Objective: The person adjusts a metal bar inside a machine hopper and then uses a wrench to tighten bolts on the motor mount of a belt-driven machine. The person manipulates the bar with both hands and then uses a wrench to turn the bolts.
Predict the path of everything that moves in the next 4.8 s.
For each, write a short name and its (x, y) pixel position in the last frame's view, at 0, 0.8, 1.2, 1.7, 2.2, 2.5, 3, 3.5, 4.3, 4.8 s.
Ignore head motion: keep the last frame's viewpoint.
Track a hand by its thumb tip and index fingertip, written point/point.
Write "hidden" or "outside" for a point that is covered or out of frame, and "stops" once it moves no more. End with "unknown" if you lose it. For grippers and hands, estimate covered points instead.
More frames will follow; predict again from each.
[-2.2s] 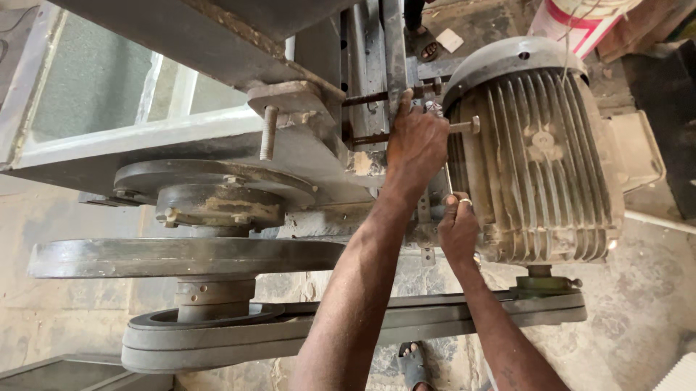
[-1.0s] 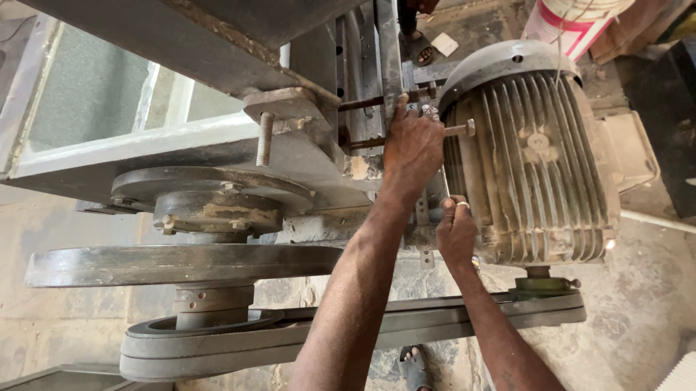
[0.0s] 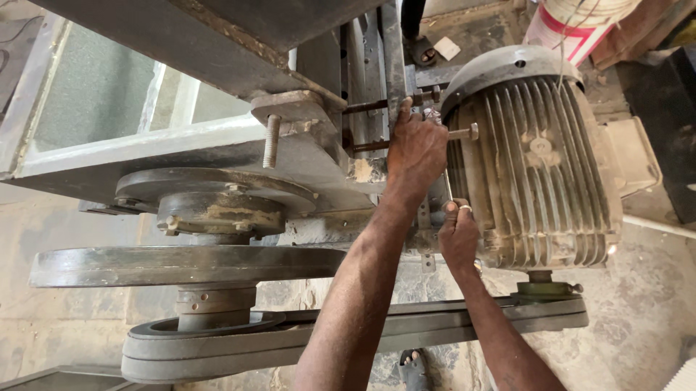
right hand: (452, 202)/(449, 208) (452, 213)/(450, 222) (456, 217)/(452, 226) (455, 217)/(454, 224) stops

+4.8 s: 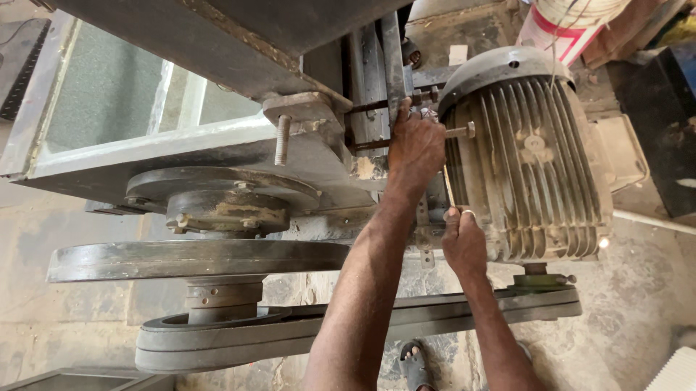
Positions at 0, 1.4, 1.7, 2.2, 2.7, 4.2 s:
metal ring wrench: (448, 186) (451, 185) (455, 184) (430, 169) (421, 167) (418, 151)
left hand: (432, 134)/(433, 145) (437, 128)/(433, 150) (440, 123)/(439, 142) (435, 114)/(438, 107) (439, 104)/(436, 104) (426, 85)/(417, 74)
right hand: (453, 210)/(454, 215) (456, 206)/(454, 213) (462, 201)/(463, 210) (418, 37)/(412, 26) outside outside

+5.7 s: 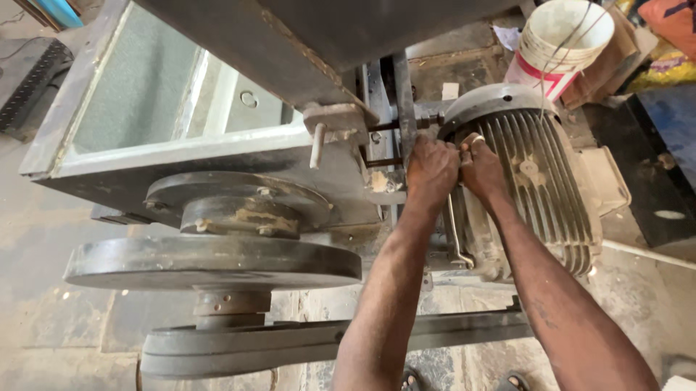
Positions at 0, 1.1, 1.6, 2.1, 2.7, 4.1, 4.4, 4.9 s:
metal ring wrench: (452, 217) (445, 159) (445, 159) (445, 159) (455, 178) (457, 185) stops
long hex-head bolt: (460, 157) hidden hidden hidden (447, 132) (451, 140) stops
left hand: (449, 156)/(446, 158) (468, 89)/(455, 74) (478, 85)/(441, 107) (469, 113)/(455, 101) (441, 130)/(443, 123) (444, 137)/(439, 137) stops
right hand: (465, 147)/(466, 146) outside (416, 3)/outside (449, 54)/(444, 57) (464, 120)/(461, 119) (469, 126)/(463, 127) stops

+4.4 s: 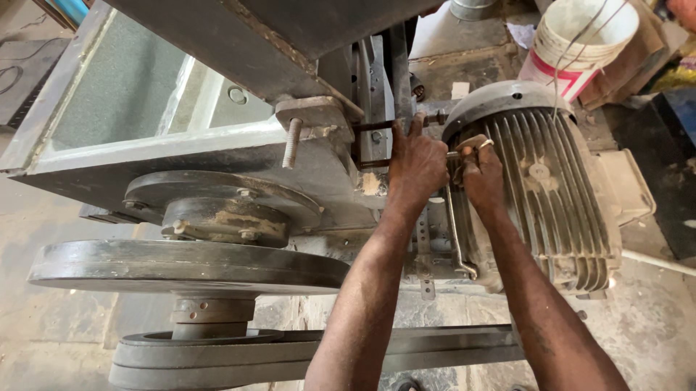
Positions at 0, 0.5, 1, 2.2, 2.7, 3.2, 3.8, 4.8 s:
left hand: (439, 165)/(433, 161) (439, 162)/(435, 159) (438, 163)/(436, 159) (439, 169)/(437, 162) (437, 170)/(435, 159) (441, 170)/(439, 163) (448, 168)/(447, 168) (447, 160)/(451, 166)
right hand: (469, 148)/(463, 150) (468, 148)/(462, 150) (468, 151)/(463, 153) (470, 157)/(464, 159) (468, 158)/(461, 160) (471, 155)/(464, 158) (476, 165)/(471, 161) (473, 142)/(469, 137)

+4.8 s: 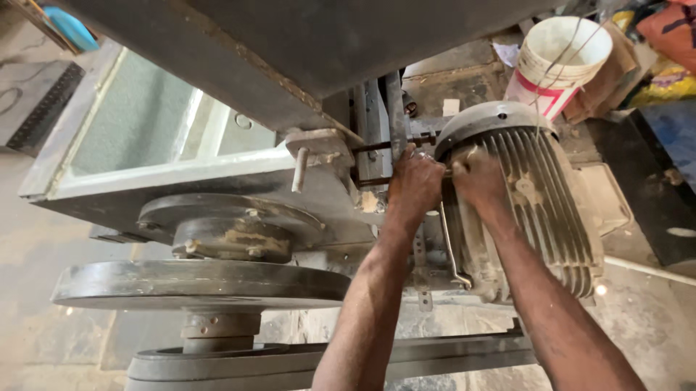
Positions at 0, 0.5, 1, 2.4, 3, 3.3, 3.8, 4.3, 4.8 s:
metal ring wrench: (447, 231) (445, 227) (445, 231) (444, 227) (446, 228) (444, 226) (436, 207) (427, 189) (426, 182)
long hex-head bolt: (448, 173) (446, 167) (441, 172) (440, 170) (441, 171) (440, 170) (433, 149) (424, 136) (424, 129)
left hand: (435, 172)/(439, 178) (438, 171)/(435, 182) (434, 178)/(432, 181) (429, 179)/(428, 183) (430, 182)/(429, 184) (431, 183)/(429, 181) (422, 152)/(424, 156) (415, 136)/(415, 138) (419, 128)/(413, 137)
right hand: (457, 155)/(453, 151) (452, 154)/(456, 166) (447, 156)/(452, 170) (446, 155)/(451, 170) (446, 156)/(451, 170) (446, 155)/(451, 169) (437, 135)/(445, 147) (427, 123)/(434, 133) (426, 117)/(435, 131)

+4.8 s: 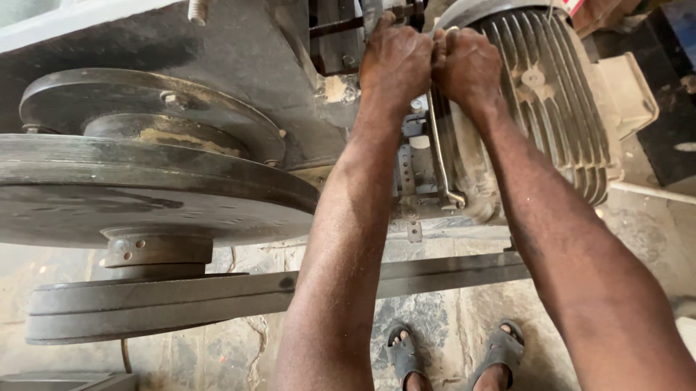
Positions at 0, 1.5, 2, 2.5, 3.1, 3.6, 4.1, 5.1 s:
metal ring wrench: (436, 137) (464, 215) (468, 216) stops
long hex-head bolt: (433, 54) (466, 130) (467, 130) stops
left hand: (428, 51)/(417, 67) (467, 121)/(452, 143) (472, 127)/(454, 146) (461, 127)/(453, 146) (461, 135)/(453, 149) (462, 133)/(452, 150) (460, 135)/(453, 149) (465, 133)/(458, 148)
right hand: (438, 34)/(450, 57) (470, 106)/(478, 123) (472, 108)/(483, 126) stops

